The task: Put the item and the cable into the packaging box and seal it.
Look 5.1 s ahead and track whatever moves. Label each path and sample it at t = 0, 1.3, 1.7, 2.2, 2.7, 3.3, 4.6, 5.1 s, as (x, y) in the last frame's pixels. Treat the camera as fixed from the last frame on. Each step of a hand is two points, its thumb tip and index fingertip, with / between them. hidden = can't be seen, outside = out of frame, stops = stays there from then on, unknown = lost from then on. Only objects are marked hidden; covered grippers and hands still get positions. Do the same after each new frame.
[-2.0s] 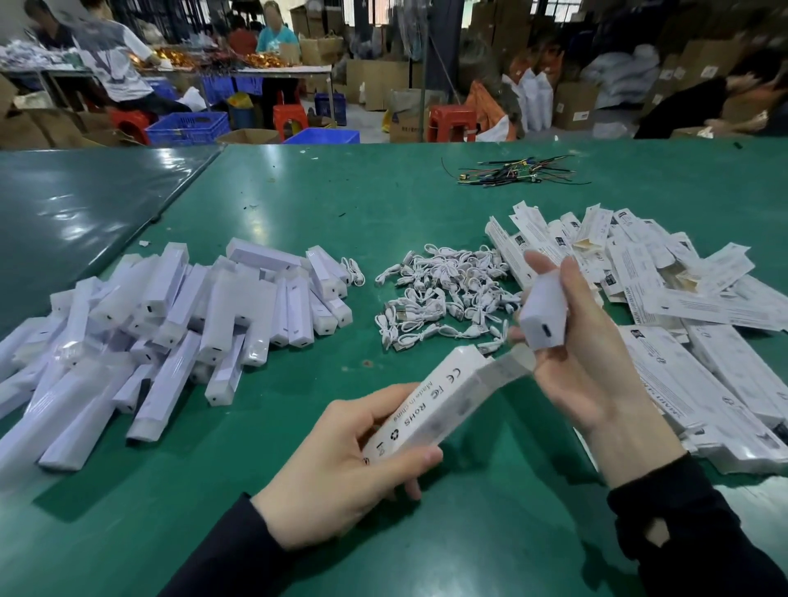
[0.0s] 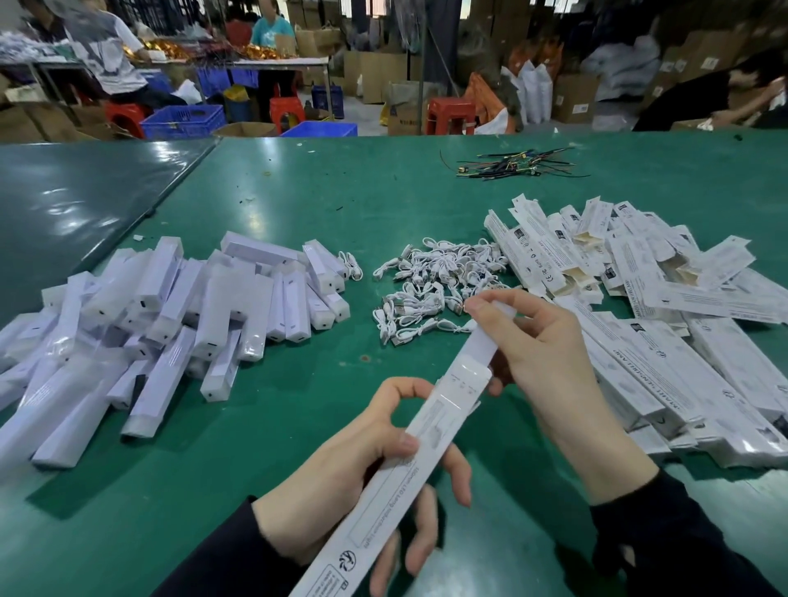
white lamp packaging box: (392, 490) (402, 443) (371, 439) (345, 430) (337, 430) (339, 426) (327, 439) (347, 473)
coiled white USB cable: (451, 326) (451, 326) (455, 324) (438, 404) (405, 432) (402, 408) (391, 366) (440, 319)
left hand: (428, 453)/(451, 405) (428, 425)/(428, 396) (391, 436)/(425, 392) (396, 411)/(389, 399) (384, 413)/(371, 401) (394, 416)/(375, 394) (375, 364)/(373, 354) (395, 378)/(439, 426)
right hand: (469, 299)/(467, 309) (449, 302)/(418, 367) (509, 354)/(478, 315) (441, 355)/(425, 345) (411, 450)/(383, 406) (401, 391)/(392, 387) (398, 365)/(387, 362) (452, 312)/(436, 310)

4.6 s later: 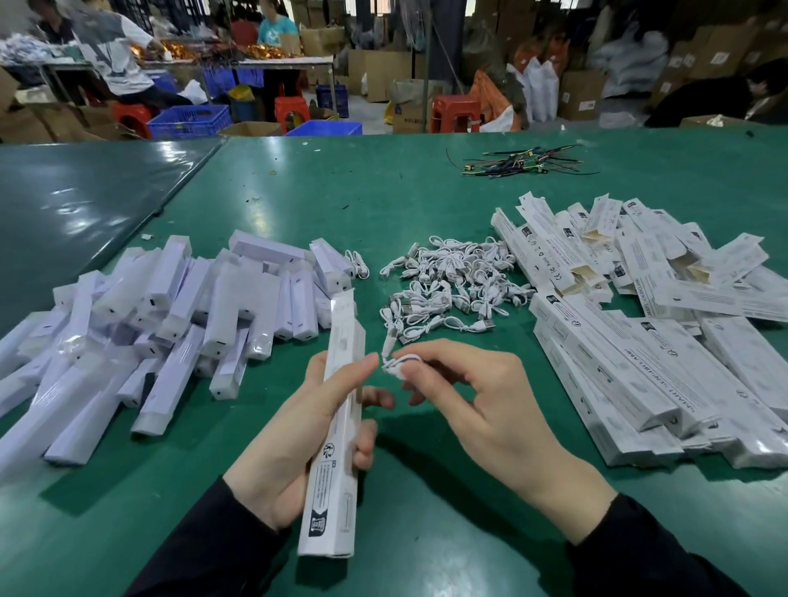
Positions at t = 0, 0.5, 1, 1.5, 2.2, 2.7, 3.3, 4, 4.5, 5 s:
white lamp packaging box: (336, 437) (358, 471) (389, 483) (362, 492) (367, 492) (363, 494) (354, 494) (356, 490) stops
coiled white USB cable: (400, 364) (450, 317) (441, 320) (418, 346) (406, 368) hidden hidden hidden hidden hidden
left hand: (384, 362)/(381, 352) (405, 376)/(449, 424) (399, 373)/(467, 429) (431, 407)/(407, 366) (429, 443)/(402, 378) (430, 450)/(414, 382) (418, 435)/(403, 367) (397, 398)/(394, 392) (414, 391)/(386, 378) (407, 392)/(391, 365)
right hand: (408, 363)/(396, 360) (462, 309)/(446, 308) (458, 310)/(434, 311) (428, 337)/(416, 345) (408, 371)/(401, 385) (399, 375)/(393, 406) (414, 347)/(400, 371) (405, 360)/(392, 374) (411, 346)/(388, 385) (401, 367)/(384, 370)

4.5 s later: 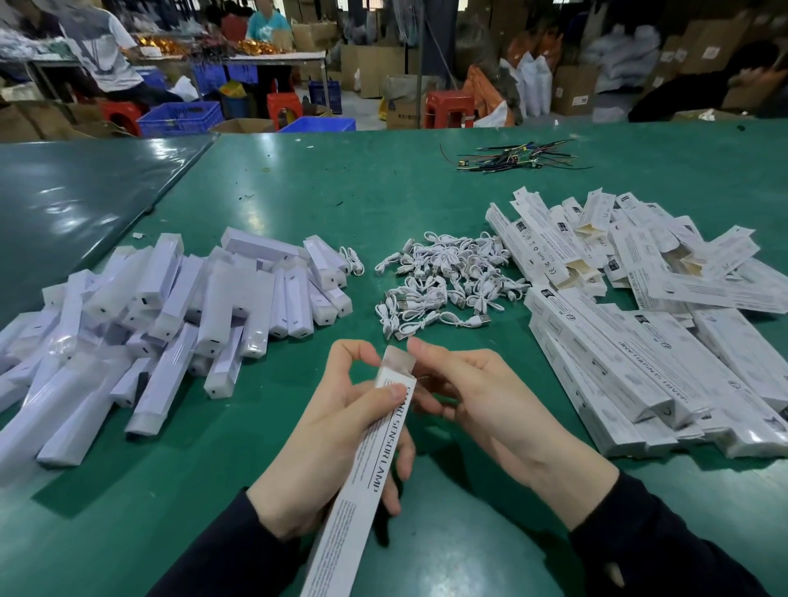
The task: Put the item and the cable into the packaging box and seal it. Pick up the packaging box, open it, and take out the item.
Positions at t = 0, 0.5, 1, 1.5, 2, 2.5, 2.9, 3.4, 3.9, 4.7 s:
white lamp packaging box: (362, 486) (358, 488) (350, 489) (352, 489) (333, 487) (373, 425) (445, 355) (647, 343) (637, 343) (637, 343)
white lamp packaging box: (515, 245) (515, 245) (515, 245) (515, 245) (515, 245) (515, 245) (515, 245) (515, 245) (515, 245) (476, 178)
left hand: (411, 387)/(382, 375) (403, 388)/(387, 362) (404, 379)/(383, 362) (394, 394)/(399, 351) (387, 394)/(399, 343) (398, 402)/(394, 342) (395, 380)/(361, 315) (290, 349)/(263, 315) (320, 365)/(298, 326) (354, 360)/(330, 315)
right hand: (407, 342)/(385, 382) (397, 364)/(380, 367) (402, 367)/(385, 370) (400, 373)/(389, 374) (393, 382)/(371, 371) (437, 341)/(431, 312) (496, 330)/(479, 317) (660, 355)/(684, 381) (505, 322)/(503, 306) (485, 202)/(503, 221)

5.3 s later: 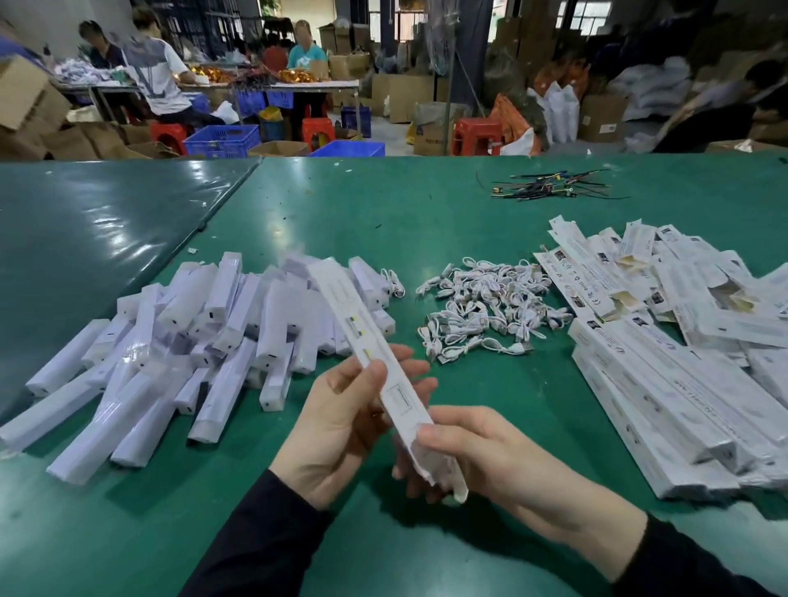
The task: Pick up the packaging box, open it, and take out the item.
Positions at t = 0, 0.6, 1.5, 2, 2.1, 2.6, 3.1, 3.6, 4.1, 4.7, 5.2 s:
white lamp packaging box: (384, 369) (404, 397) (427, 468) (427, 477) (428, 477) (431, 493) (442, 506) (439, 505) (425, 505) (412, 509) (362, 441)
left hand: (397, 379)/(416, 357) (408, 365)/(423, 359) (458, 393)/(476, 425) (466, 399)/(432, 352) (461, 404)/(446, 360) (459, 406)/(454, 379) (472, 412)/(466, 403) (467, 412)/(444, 400) (459, 405)/(432, 380) (454, 407)/(439, 380) (451, 448)/(452, 445)
right hand: (411, 433)/(392, 451) (394, 473)/(395, 467) (460, 382)/(449, 347) (457, 378)/(449, 366) (456, 379)/(446, 371) (450, 388)/(450, 382) (464, 360)/(438, 380) (457, 381)/(440, 381) (456, 391)/(440, 393) (448, 395)/(429, 392) (413, 457)/(408, 409)

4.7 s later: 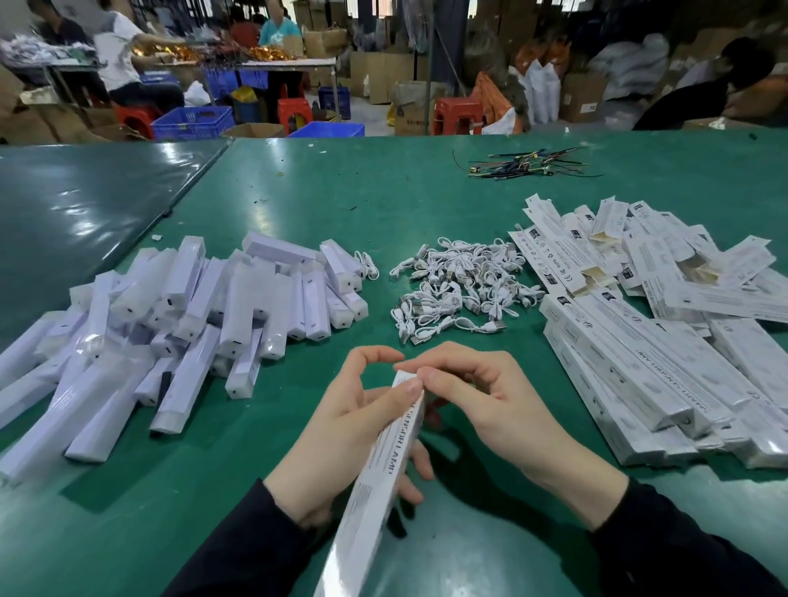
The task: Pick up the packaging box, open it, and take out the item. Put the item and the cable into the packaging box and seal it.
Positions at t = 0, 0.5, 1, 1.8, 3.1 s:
white lamp packaging box: (373, 486) (321, 420) (380, 360) (370, 363) (318, 383)
white bar lamp: (316, 304) (316, 304) (316, 304) (316, 304) (374, 325)
left hand: (419, 384)/(408, 358) (418, 424)/(421, 423) (381, 348)/(387, 335) (344, 329)/(366, 328) (321, 318)/(352, 319)
right hand: (415, 373)/(397, 370) (379, 436)/(375, 388) (393, 423)/(402, 408) (406, 371)/(383, 405) (408, 337)/(401, 314)

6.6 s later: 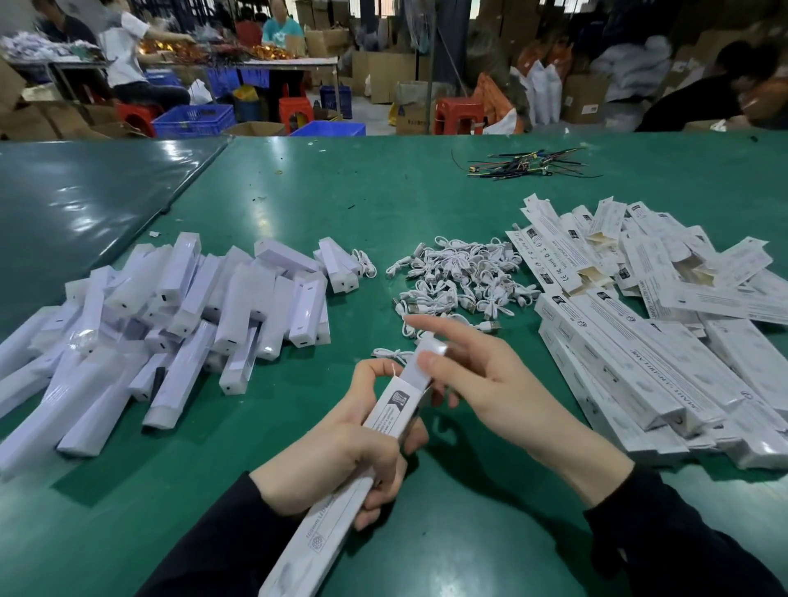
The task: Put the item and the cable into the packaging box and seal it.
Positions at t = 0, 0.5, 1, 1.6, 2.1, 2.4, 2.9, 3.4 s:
white lamp packaging box: hidden hidden (349, 492) (345, 479) (328, 473) stops
coiled white USB cable: (390, 354) (390, 354) (390, 354) (396, 371) (395, 380) (407, 386) (402, 383) (403, 380)
right hand: (418, 355)/(402, 329) (417, 356)/(381, 372) (424, 338)/(414, 354) (408, 370)/(419, 368) (396, 378)/(407, 387) (405, 366)/(414, 376) (391, 368)/(385, 385) (405, 365)/(379, 366)

